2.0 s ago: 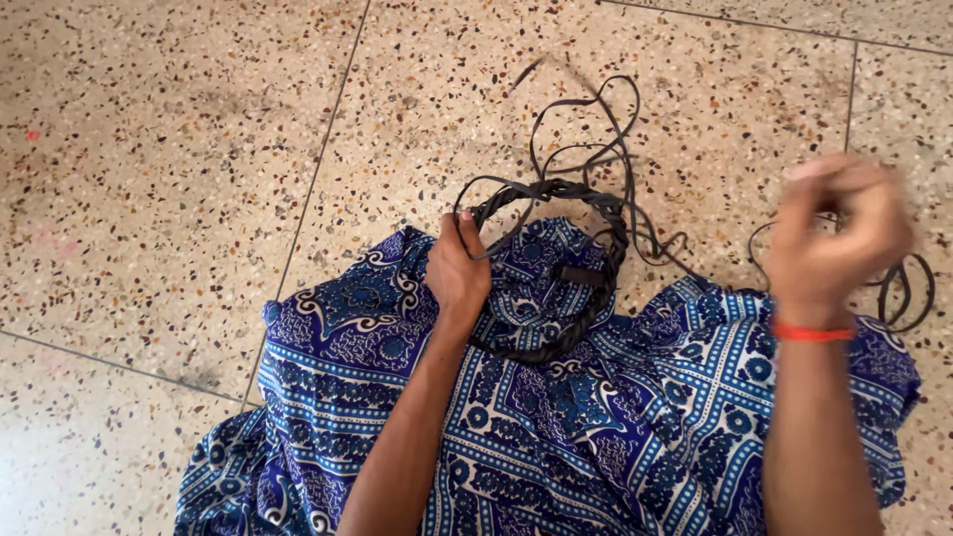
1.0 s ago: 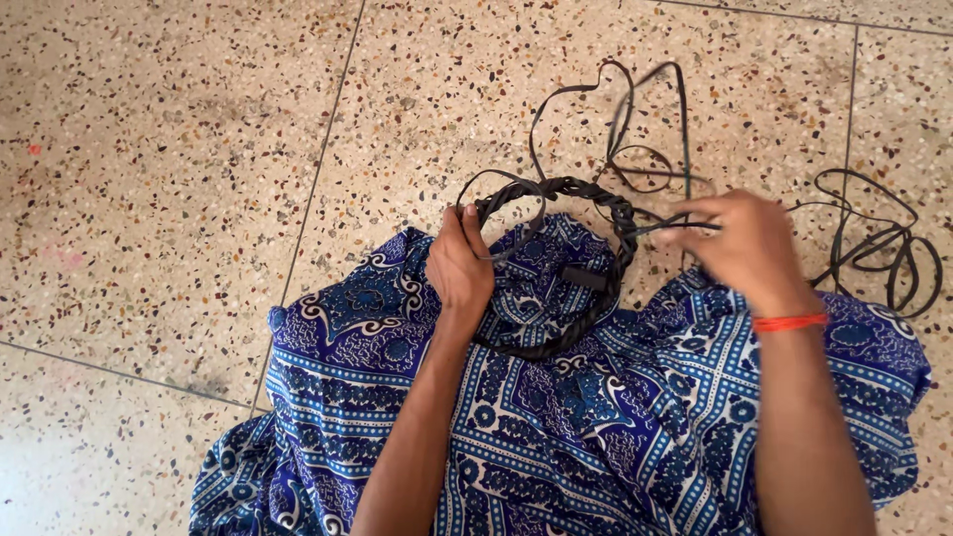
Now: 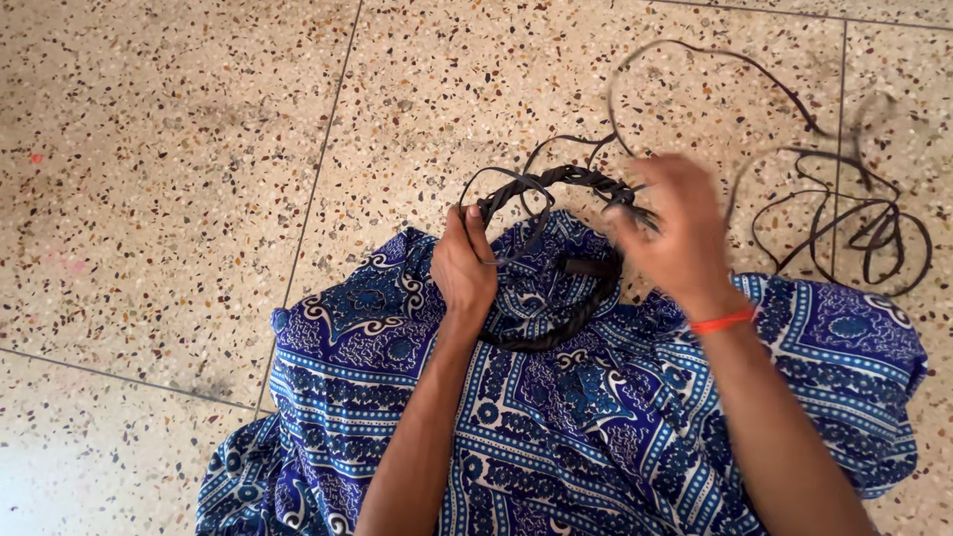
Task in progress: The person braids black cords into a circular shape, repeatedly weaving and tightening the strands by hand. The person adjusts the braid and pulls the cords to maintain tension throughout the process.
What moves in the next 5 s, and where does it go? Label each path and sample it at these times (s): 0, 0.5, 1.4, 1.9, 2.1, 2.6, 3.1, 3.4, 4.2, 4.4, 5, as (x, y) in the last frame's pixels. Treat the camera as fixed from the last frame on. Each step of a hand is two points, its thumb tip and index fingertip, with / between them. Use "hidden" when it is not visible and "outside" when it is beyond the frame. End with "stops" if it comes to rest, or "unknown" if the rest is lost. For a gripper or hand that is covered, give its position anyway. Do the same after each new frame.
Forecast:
left hand: (470, 209)/(472, 220) (459, 207)/(464, 222) (464, 212)/(466, 231) (462, 210)/(464, 225) (456, 208)/(460, 225) (457, 206)/(464, 221) (462, 206)/(468, 220) (475, 207)/(479, 217) (493, 208)/(495, 219) (500, 211)/(500, 219) (458, 210)/(460, 219)
right hand: (632, 202)/(649, 168) (709, 210)/(695, 192) (831, 191)/(854, 143) (583, 252)/(579, 235) (610, 271)/(612, 256) unknown

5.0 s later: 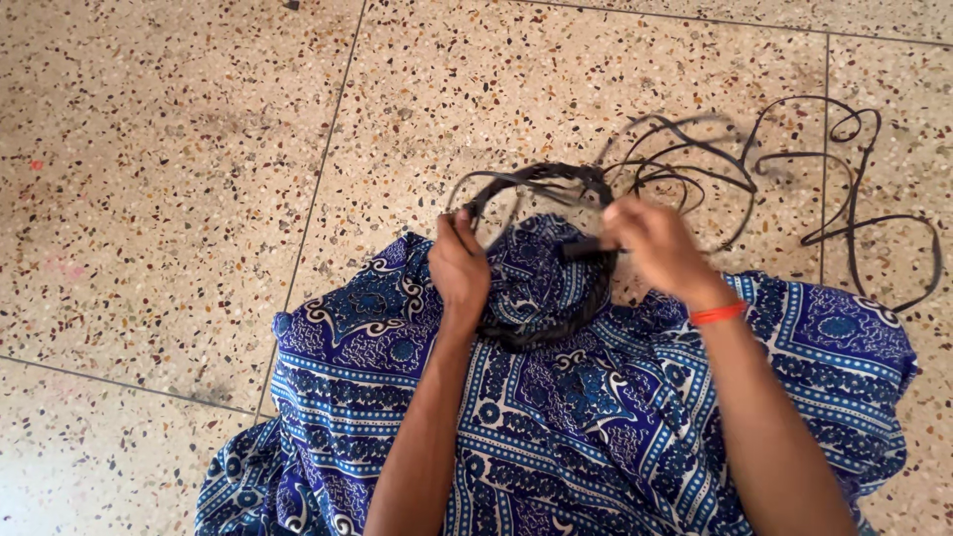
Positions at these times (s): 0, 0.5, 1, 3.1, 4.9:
right hand: (612, 219)/(607, 236) (929, 173)/(927, 196) (774, 180)/(777, 186) (869, 160)/(899, 133) unknown

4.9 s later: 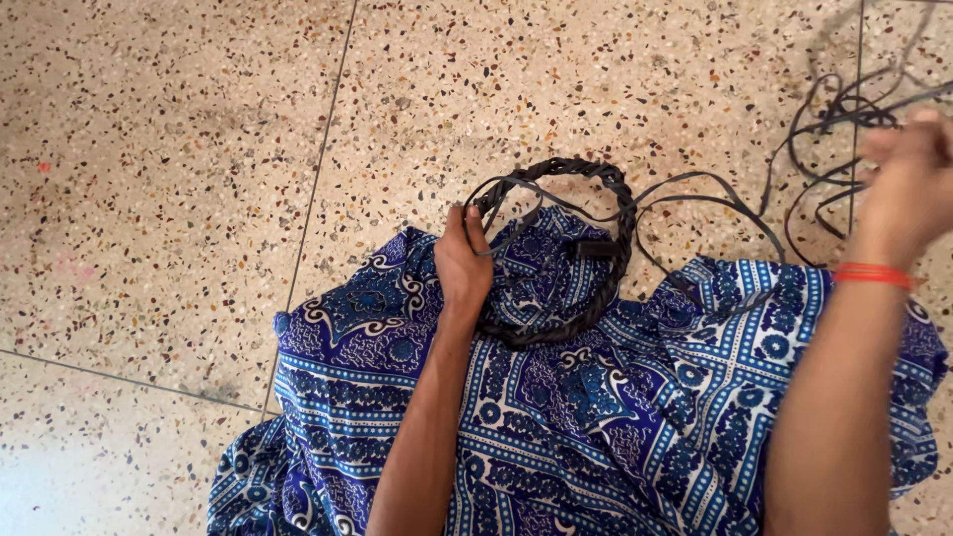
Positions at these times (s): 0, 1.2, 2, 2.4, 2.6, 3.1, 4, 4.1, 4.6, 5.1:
black braided cord coil: (552, 252) (566, 252) (614, 286) (619, 298) (619, 294) (587, 277) (567, 265) (566, 269) (583, 279) (576, 277)
left hand: (472, 208)/(473, 217) (513, 212)/(497, 202) (569, 264)/(543, 269) (586, 304)/(548, 282) (578, 290)/(548, 245) (543, 244)/(521, 234) (515, 223)/(508, 204) (523, 223)/(520, 202) (535, 239)/(541, 220) (546, 225)/(535, 217)

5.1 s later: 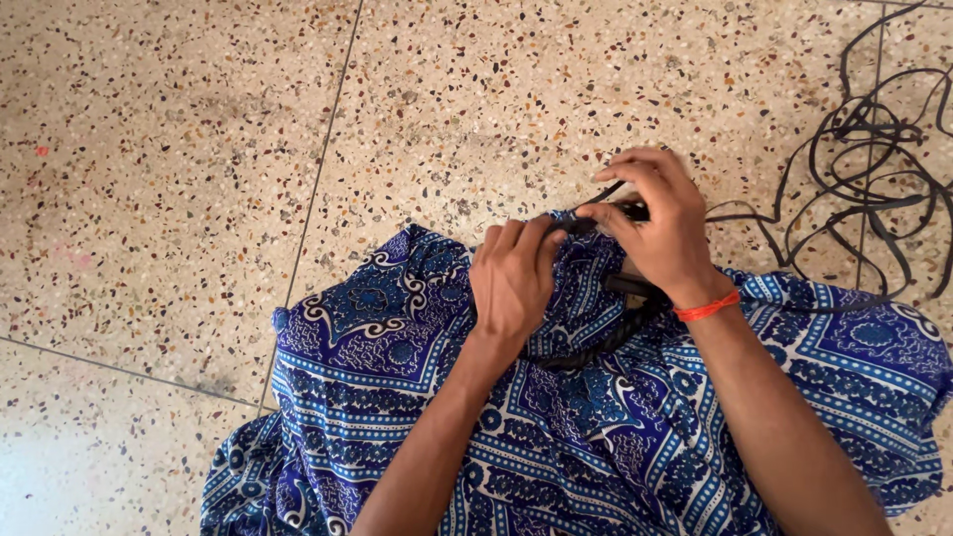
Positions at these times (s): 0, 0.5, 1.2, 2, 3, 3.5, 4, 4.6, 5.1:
black braided cord coil: (587, 284) (571, 260) (575, 263) (573, 267) (562, 264) (562, 270) (564, 265) (558, 267) (565, 267)
left hand: (558, 230)/(547, 221) (487, 204)/(494, 210) (498, 210)/(500, 214) (569, 252)/(575, 228) (287, 223)/(306, 216) (283, 247)/(295, 239) (461, 213)/(469, 186) (560, 255)/(592, 215) (366, 203)/(377, 200)
right hand: (588, 205)/(609, 178) (634, 224)/(660, 160) (629, 197)/(601, 192) (617, 204)/(595, 206) (620, 201)/(634, 186) (630, 213)/(638, 210) (618, 202)/(614, 195) (610, 213)/(604, 195) (625, 205)/(640, 193)

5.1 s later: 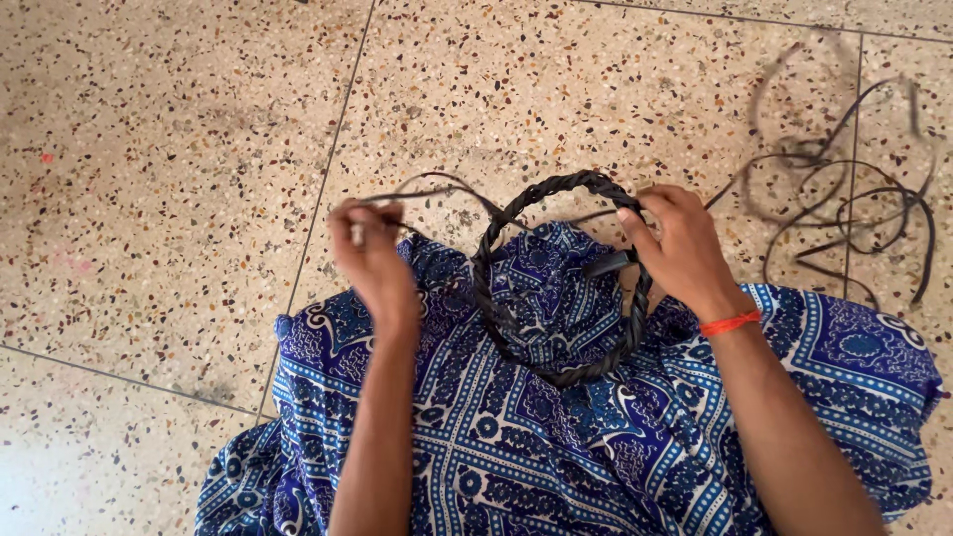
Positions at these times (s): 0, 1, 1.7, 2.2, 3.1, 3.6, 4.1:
black braided cord coil: (564, 275) (563, 280) (566, 270) (562, 269) (563, 279) (563, 269) (583, 254)
left hand: (367, 211)/(379, 208) (419, 219)/(433, 215) (541, 276)/(544, 206) (581, 245)/(560, 205) (398, 286)/(403, 330) (252, 240)/(268, 251) (484, 210)/(504, 180)
right hand: (622, 215)/(636, 204) (617, 230)/(639, 226) (615, 216)/(626, 206) (609, 224)/(624, 200) (636, 213)/(644, 189) (644, 200)/(657, 187) (657, 201)/(674, 196)

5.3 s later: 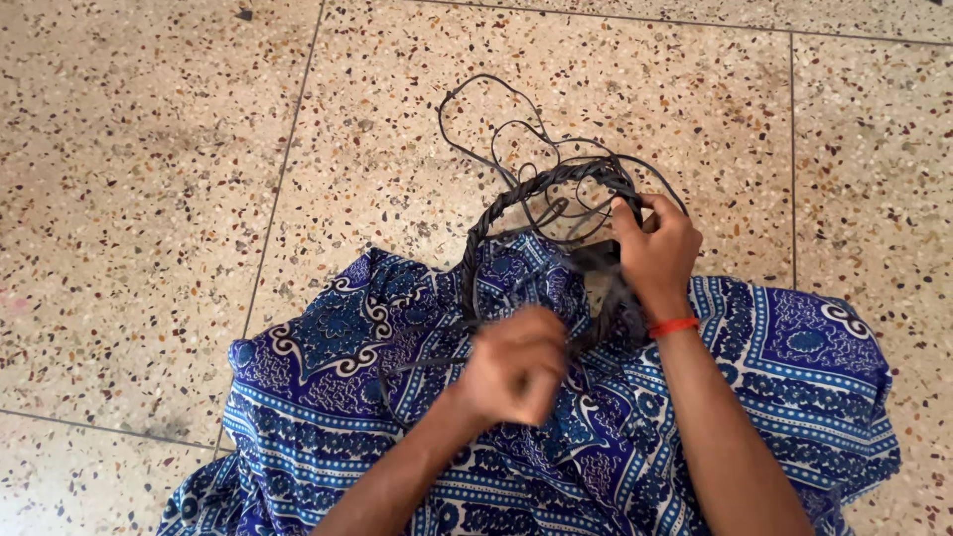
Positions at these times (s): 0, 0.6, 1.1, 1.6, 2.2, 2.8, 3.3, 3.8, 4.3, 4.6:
left hand: (528, 353)/(544, 361) (320, 208)/(302, 213) (506, 270)/(519, 248) (564, 261)/(547, 227) (127, 270)/(168, 268) (538, 255)/(519, 232) (532, 259)/(515, 224) (536, 285)/(535, 257) (554, 250)/(551, 248) (561, 254)/(552, 195)
right hand: (618, 203)/(630, 206) (612, 201)/(624, 204) (604, 205)/(616, 205) (599, 208)/(610, 204) (602, 213)/(620, 208) (600, 215)/(617, 206) (598, 214)/(613, 207) (604, 210)/(618, 208) (598, 211)/(610, 205) (598, 212)/(608, 204)

